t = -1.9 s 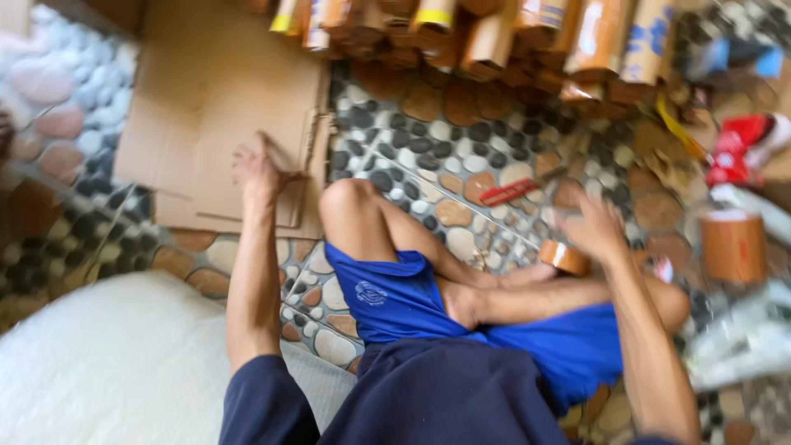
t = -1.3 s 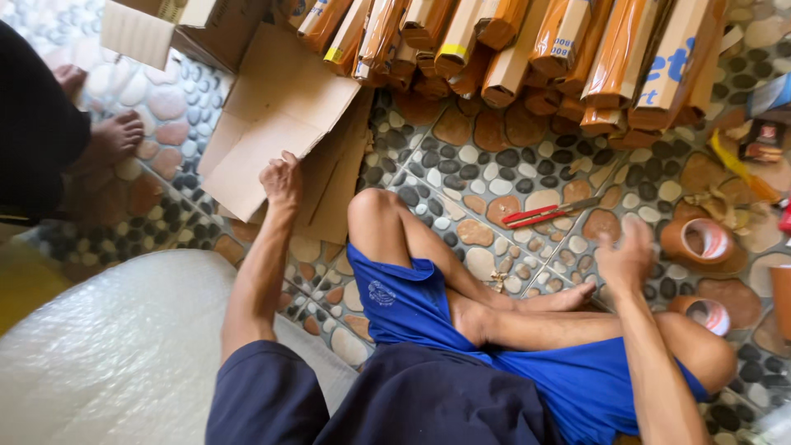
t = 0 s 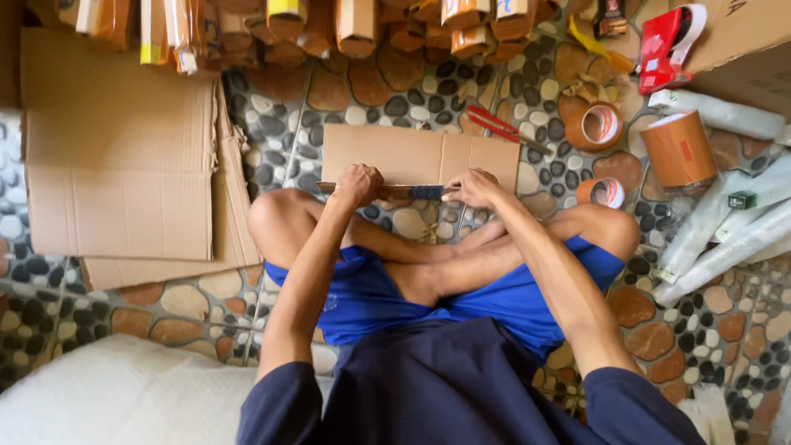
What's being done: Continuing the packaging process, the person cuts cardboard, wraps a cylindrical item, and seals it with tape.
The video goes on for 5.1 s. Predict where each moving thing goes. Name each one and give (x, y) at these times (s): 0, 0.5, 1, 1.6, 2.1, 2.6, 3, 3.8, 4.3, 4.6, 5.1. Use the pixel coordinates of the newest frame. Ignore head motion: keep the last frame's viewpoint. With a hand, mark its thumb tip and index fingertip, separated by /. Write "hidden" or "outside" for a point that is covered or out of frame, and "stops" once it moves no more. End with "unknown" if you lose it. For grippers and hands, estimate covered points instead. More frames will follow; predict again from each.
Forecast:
cardboard sheet with blue lettering: (420, 161) (403, 159) (425, 159) (417, 158) (415, 159) (412, 150) (412, 151) (407, 149) (407, 140) (412, 148) (413, 148)
bubble-wrapped white tube: hidden (749, 438) (749, 438) (749, 438) (749, 438) (750, 396) (742, 314) (654, 183) (392, 165) (412, 171) (418, 148)
bubble-wrapped white tube: hidden (718, 441) (718, 441) (718, 441) (718, 441) outside (737, 356) (693, 304) stops
left hand: (379, 180)/(379, 184) (413, 184)/(415, 158) (396, 174)/(399, 151) (395, 205)/(373, 188) (393, 210)/(366, 189) (382, 198)/(371, 179) (402, 200)/(387, 171) (423, 196)/(413, 181) (424, 192)/(415, 184) (423, 189)/(411, 179) (426, 183)/(419, 162)
right hand: (442, 202)/(444, 195) (438, 190)/(454, 156) (465, 189)/(467, 172) (443, 211)/(443, 192) (589, 216)/(592, 211) (730, 366)/(747, 403) (655, 302)/(681, 306) (605, 230)/(683, 207) (431, 185)/(424, 161) (429, 179)/(426, 169) (420, 147)/(431, 144)

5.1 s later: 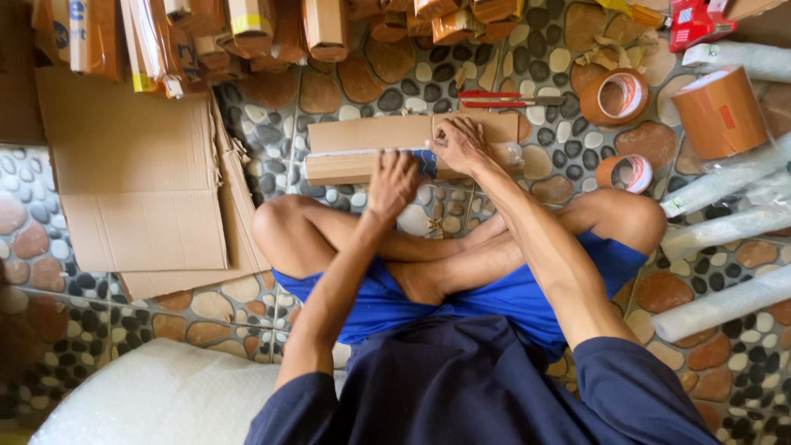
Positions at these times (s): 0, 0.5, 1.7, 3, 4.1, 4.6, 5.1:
orange packing tape roll: (614, 98) (614, 98) (614, 98) (620, 94) (448, 188) stops
left hand: (428, 183)/(419, 163) (422, 176)/(420, 149) (427, 177)/(412, 120) (419, 168)/(403, 140) (433, 190)/(406, 147) (434, 188)/(406, 144) (435, 188)/(404, 141)
right hand: (419, 147)/(431, 141) (419, 149)/(428, 122) (412, 128)/(424, 138) (546, 101)/(588, 74) (436, 177)/(440, 177) (441, 196)/(438, 165) (452, 189)/(447, 161)

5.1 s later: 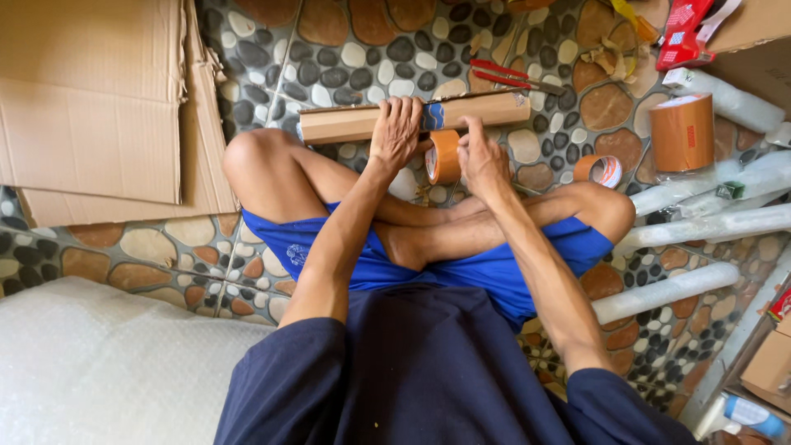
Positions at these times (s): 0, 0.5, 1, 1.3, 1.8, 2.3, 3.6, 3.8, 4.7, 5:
cardboard sheet with blue lettering: (415, 117) (413, 118) (414, 119) (415, 124) (417, 114) (416, 119) (402, 114) (378, 122) (388, 112) (529, 71)
orange packing tape roll: (444, 157) (436, 159) (442, 157) (452, 155) (450, 143) (451, 137) (410, 171) (413, 159) (508, 125) (612, 178)
left hand: (437, 155)/(418, 98) (436, 154)/(417, 100) (440, 159)/(418, 102) (450, 162)/(420, 106) (452, 161)/(421, 109) (435, 164)/(417, 106) (429, 148)/(431, 104) (413, 137)/(396, 110) (474, 147)/(489, 99) (532, 126)/outside
right hand: (459, 158)/(461, 127) (453, 182)/(450, 154) (463, 211)/(462, 210) (424, 103)/(430, 95) (422, 109)/(425, 112) (438, 133)/(438, 144) (392, 156)/(391, 158) (401, 186)/(414, 181) (486, 134)/(503, 143) (596, 174)/(597, 184)

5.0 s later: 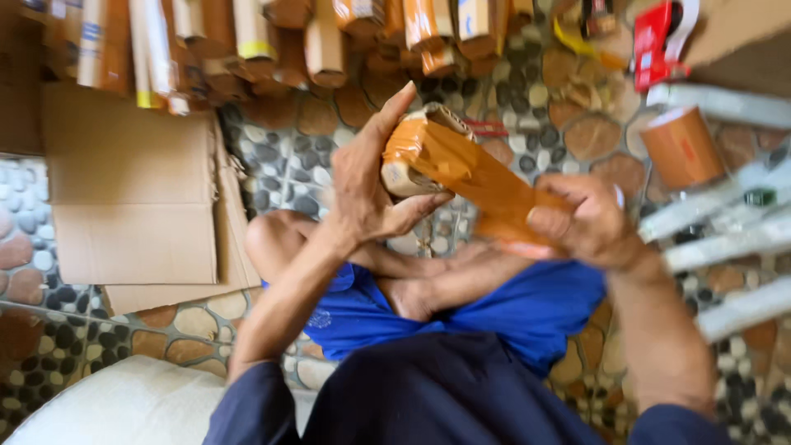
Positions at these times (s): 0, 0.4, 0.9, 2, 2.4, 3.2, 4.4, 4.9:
cardboard sheet with blue lettering: (423, 155) (284, 231) (296, 250) (275, 264) (281, 264) (329, 249) (342, 214) (308, 226)
orange packing tape roll: (525, 225) (378, 264) (421, 260) (304, 353) (413, 274) (475, 226) (570, 172) (570, 172)
red utility knife: (488, 129) (488, 129) (488, 129) (488, 129) (488, 129) (488, 129) (519, 155) (468, 195)
left hand: (439, 194)/(406, 102) (155, 218)/(169, 188) (166, 237)/(142, 243) (245, 232)/(150, 183) (103, 256)/(84, 256) (446, 244)/(461, 191) (442, 250)/(462, 226) (421, 221)/(436, 199)
right hand: (524, 221)/(536, 228) (372, 266)/(385, 252) (406, 264)/(428, 263) (313, 257)/(342, 276) (396, 280)/(425, 270) (449, 223)/(470, 218) (508, 169)/(525, 147) (470, 223)/(466, 208)

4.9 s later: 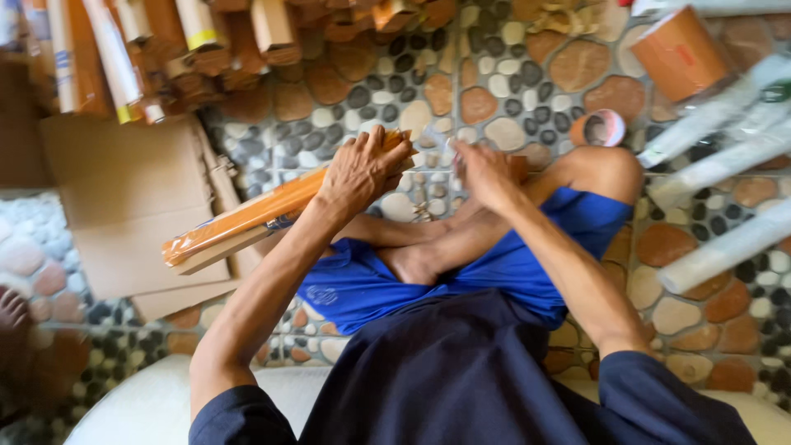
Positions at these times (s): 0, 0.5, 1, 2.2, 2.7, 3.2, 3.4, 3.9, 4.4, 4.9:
cardboard sheet with blue lettering: (287, 206) (315, 117) outside hidden hidden hidden hidden hidden hidden hidden
wide creased cardboard sheet: (134, 208) (134, 208) (134, 208) (206, 257) (393, 128) (378, 123) (381, 121) (378, 112) (388, 113) (388, 115)
red utility knife: (450, 148) (445, 142) (445, 142) (468, 118) (523, 78) stops
left hand: (401, 182)/(410, 155) outside (209, 190)/(150, 186) (208, 338)/(204, 288) (383, 207)/(392, 175) (390, 177)/(371, 132) (393, 195)/(384, 135) (383, 168)/(383, 168) (329, 185)/(325, 183) (357, 194)/(334, 184)
right hand: (455, 176)/(449, 162) (398, 247)/(420, 189) (246, 9)/outside (440, 173)/(432, 142) (475, 202)/(469, 150) (427, 172)/(436, 143) (424, 169)/(436, 139) (438, 161)/(453, 159) (449, 169)/(454, 161) (438, 183)/(449, 171)

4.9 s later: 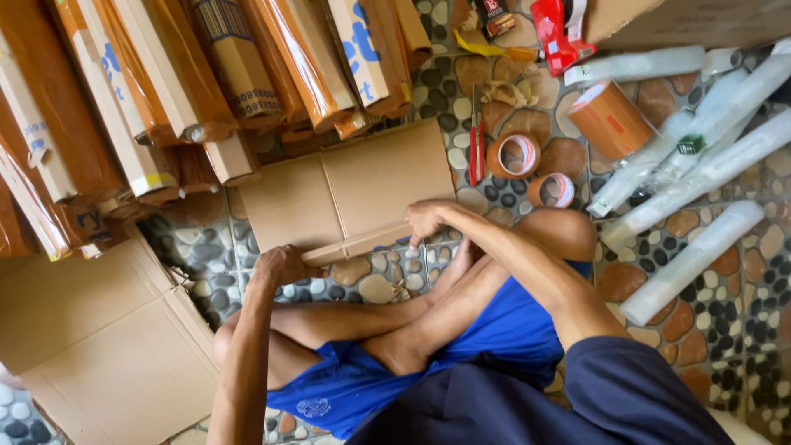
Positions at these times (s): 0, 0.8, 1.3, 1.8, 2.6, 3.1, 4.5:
wide creased cardboard sheet: (349, 195) (349, 192) (343, 199) (343, 191) (338, 208) (343, 214) (360, 214)
bubble-wrapped tube with boxed end: (635, 64) (635, 64) (635, 64) (648, 61) (543, 136) (360, 227) hidden
left hand: (328, 281)/(300, 269) (337, 266)/(334, 253) (338, 272)/(327, 249) (345, 272)/(318, 255) (340, 273)/(327, 253) (380, 276)/(358, 260) (384, 267)/(356, 233)
right hand: (410, 259)/(417, 242) (404, 247)/(411, 234) (400, 242)/(399, 222) (589, 58)/(619, 49) (511, 192)/(545, 159) (417, 280)/(415, 254) (381, 267)/(381, 227)

